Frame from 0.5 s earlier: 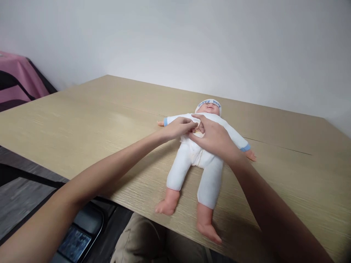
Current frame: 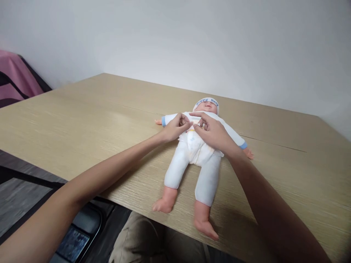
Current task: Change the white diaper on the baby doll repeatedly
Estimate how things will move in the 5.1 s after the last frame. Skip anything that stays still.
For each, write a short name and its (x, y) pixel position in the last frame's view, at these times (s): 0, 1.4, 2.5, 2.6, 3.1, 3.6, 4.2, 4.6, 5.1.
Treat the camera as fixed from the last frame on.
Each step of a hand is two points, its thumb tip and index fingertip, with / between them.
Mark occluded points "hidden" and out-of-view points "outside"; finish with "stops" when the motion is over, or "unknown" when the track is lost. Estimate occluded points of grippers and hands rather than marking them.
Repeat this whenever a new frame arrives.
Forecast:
left hand: (194, 122)/(187, 122) (191, 162)/(187, 160) (190, 159)/(180, 143) (191, 159)/(183, 148) (191, 155)/(190, 149) (191, 154)/(189, 150) (190, 150)/(189, 149) (191, 152)/(189, 149) (180, 146)/(179, 143)
right hand: (196, 126)/(190, 115) (201, 169)/(200, 165) (196, 171)/(197, 161) (195, 173)/(197, 161) (203, 162)/(213, 159) (202, 161)/(203, 164) (206, 162)/(207, 164) (205, 161)/(208, 166) (219, 168)/(216, 163)

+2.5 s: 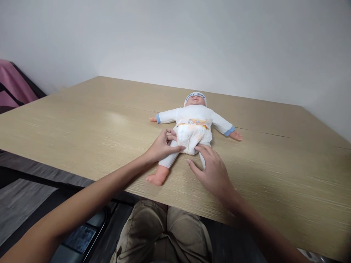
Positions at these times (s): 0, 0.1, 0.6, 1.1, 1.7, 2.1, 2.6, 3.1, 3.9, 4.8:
baby doll in white outfit: (193, 132) (193, 132) (193, 132) (193, 132) (193, 132) (193, 132) (193, 132) (194, 132) outside outside
white diaper with orange print: (193, 136) (193, 136) (193, 137) (192, 137) (193, 137) (193, 137) (194, 137) (194, 137) outside outside
left hand: (185, 147)/(176, 135) (185, 148)/(179, 139) (186, 143)/(185, 140) (185, 143)/(184, 141) (184, 138)/(184, 139) (185, 140)/(184, 139) (175, 136)/(174, 134) (177, 118)/(172, 111) outside outside
right hand: (191, 158)/(192, 149) (190, 159)/(191, 149) (196, 149)/(205, 146) (195, 148)/(197, 151) (199, 148)/(200, 151) (198, 147)/(201, 153) (209, 152)/(207, 149) (212, 123)/(214, 121) outside/(208, 230) outside

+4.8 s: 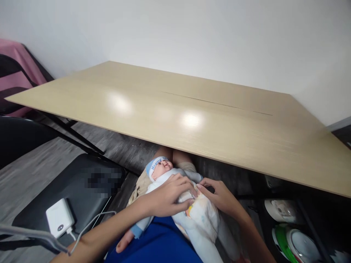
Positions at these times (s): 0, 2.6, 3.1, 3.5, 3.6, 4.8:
baby doll in white outfit: (189, 205) (175, 201) (174, 206) (174, 205) (174, 205) (172, 225)
white diaper with orange print: (201, 213) hidden (188, 166) (186, 163) (185, 162) (178, 169)
left hand: (193, 204)/(197, 197) (211, 227)/(218, 207) (208, 233)/(217, 212) (207, 234)/(217, 213) (208, 234)/(218, 214) (141, 219)/(142, 194)

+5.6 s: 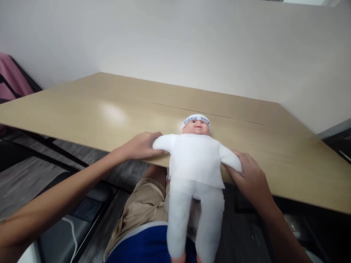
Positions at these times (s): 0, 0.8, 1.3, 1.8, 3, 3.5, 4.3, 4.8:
baby doll in white outfit: (196, 179) (192, 130) (192, 120) (193, 119) (192, 115) stops
white diaper with orange print: (168, 186) (168, 186) (168, 186) (168, 186) (182, 222) (182, 215) (178, 209) (179, 192)
left hand: (166, 151)/(161, 144) (172, 111)/(165, 111) (169, 107)/(166, 102) (167, 108)/(165, 100) (182, 198)/(178, 200) (175, 224)/(170, 211) (175, 205)/(168, 197) (161, 170)/(161, 168)
right hand: (228, 161)/(228, 153) (211, 122)/(215, 123) (212, 116)/(214, 113) unknown

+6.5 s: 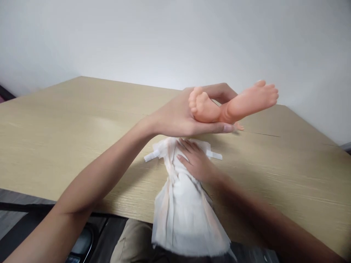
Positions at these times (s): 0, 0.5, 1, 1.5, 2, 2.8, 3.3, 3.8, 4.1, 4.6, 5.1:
baby doll in white outfit: (203, 121) (200, 119) (195, 130) (193, 136) (191, 136) stops
white diaper with orange print: (185, 191) (187, 179) (189, 165) (189, 165) (189, 165) (188, 158) (192, 131) (190, 141) (191, 140) (190, 145) (190, 145)
left hand: (242, 128)/(238, 114) (230, 131)/(230, 114) (217, 166)/(220, 145) (169, 176)/(178, 164) (151, 172)/(173, 168) (168, 171)/(171, 166) (183, 111)/(178, 115) (183, 118)/(175, 126) (177, 112)/(176, 110) (215, 142)/(208, 131) (214, 145)/(208, 130)

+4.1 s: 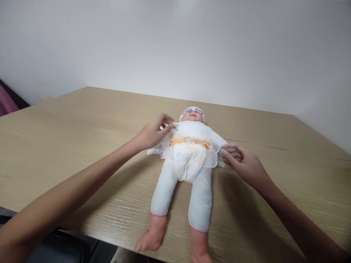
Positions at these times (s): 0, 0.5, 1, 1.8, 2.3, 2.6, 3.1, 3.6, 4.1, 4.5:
white diaper with orange print: (189, 153) (188, 158) (188, 157) (188, 159) (189, 158) (186, 157) (182, 157) (186, 158) stops
left hand: (174, 125)/(174, 122) (215, 157)/(207, 144) (214, 160)/(208, 143) (210, 158)/(210, 136) (186, 139)/(191, 130) (157, 142)/(158, 140) (159, 144)/(145, 150) (179, 131)/(175, 143) (175, 136)/(172, 137) (171, 140)/(167, 135)
right hand: (220, 150)/(221, 149) (217, 160)/(224, 164) (216, 162)/(226, 166) (201, 143)/(206, 144) (205, 161)/(200, 143) (199, 147)/(193, 139) (170, 149)/(172, 143) (173, 140)/(172, 128) (180, 140)/(173, 132) (191, 144)/(180, 133)

